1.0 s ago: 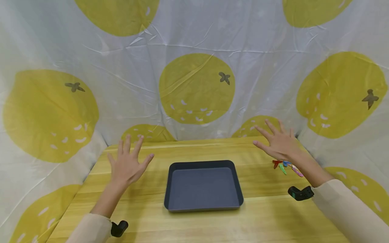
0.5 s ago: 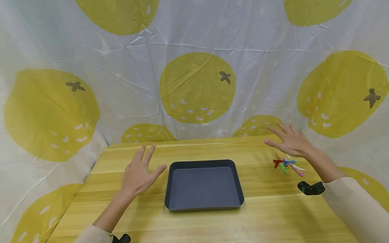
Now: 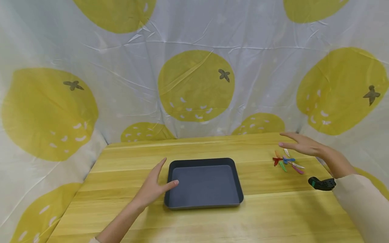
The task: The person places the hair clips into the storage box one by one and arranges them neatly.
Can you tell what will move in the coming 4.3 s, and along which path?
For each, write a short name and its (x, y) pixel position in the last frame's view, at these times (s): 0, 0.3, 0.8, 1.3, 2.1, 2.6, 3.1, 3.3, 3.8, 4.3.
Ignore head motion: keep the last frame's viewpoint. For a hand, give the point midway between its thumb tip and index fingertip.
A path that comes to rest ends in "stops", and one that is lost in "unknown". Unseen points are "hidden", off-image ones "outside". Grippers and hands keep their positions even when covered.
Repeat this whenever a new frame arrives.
white hair clip: (298, 166) (298, 166) (298, 166) (298, 166) (295, 165) (293, 162) (281, 151) (273, 150) (261, 150) (245, 153)
left hand: (167, 170) (169, 180) (166, 193) stops
right hand: (277, 139) (284, 143) (293, 154) (293, 164) (294, 167) (293, 166) (276, 154) (268, 153) (256, 151) (240, 153)

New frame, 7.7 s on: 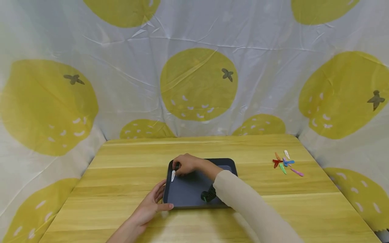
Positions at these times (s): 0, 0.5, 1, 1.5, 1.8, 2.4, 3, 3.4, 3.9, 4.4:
right hand: (170, 173) (177, 169) (191, 163) (207, 159) (214, 160) (234, 160) (255, 156) (276, 160) (295, 167) unknown

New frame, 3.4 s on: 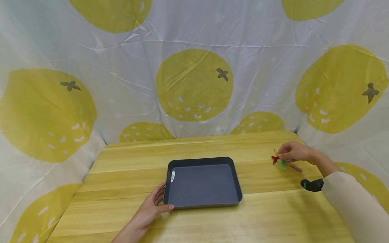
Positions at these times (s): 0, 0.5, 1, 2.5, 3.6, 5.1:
pink hair clip: (297, 168) (297, 168) hidden (281, 155) (237, 156) (182, 178)
right hand: (275, 156) (294, 162) unknown

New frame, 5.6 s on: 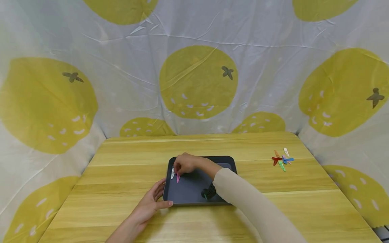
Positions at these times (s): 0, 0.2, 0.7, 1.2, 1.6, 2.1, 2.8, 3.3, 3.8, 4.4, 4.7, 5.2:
right hand: (172, 175) (172, 174) (173, 172) (173, 172) (174, 170) (185, 165) (205, 158) (219, 155) (235, 152) (257, 146) (270, 147) (288, 157)

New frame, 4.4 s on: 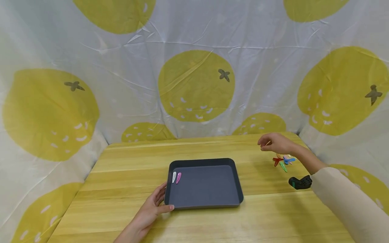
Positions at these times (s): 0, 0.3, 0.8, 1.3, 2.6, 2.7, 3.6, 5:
blue hair clip: (290, 160) (290, 160) (290, 160) (290, 160) (289, 156) (287, 155) (265, 150) (228, 159)
right hand: (256, 148) (269, 147) (289, 157) (289, 161) (288, 158) (286, 157) (263, 151) (224, 156)

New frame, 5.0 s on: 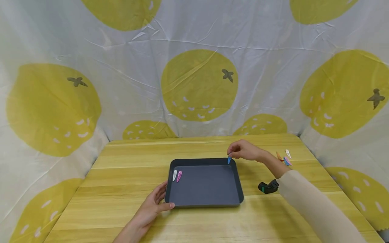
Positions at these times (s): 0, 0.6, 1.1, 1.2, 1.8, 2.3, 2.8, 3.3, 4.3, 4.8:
blue hair clip: (229, 159) (213, 165) (197, 173) (194, 175) (186, 179) stops
right hand: (225, 156) (209, 162) (192, 169) (189, 171) (180, 175) (179, 175) (178, 175) (181, 172) (206, 162) (223, 159)

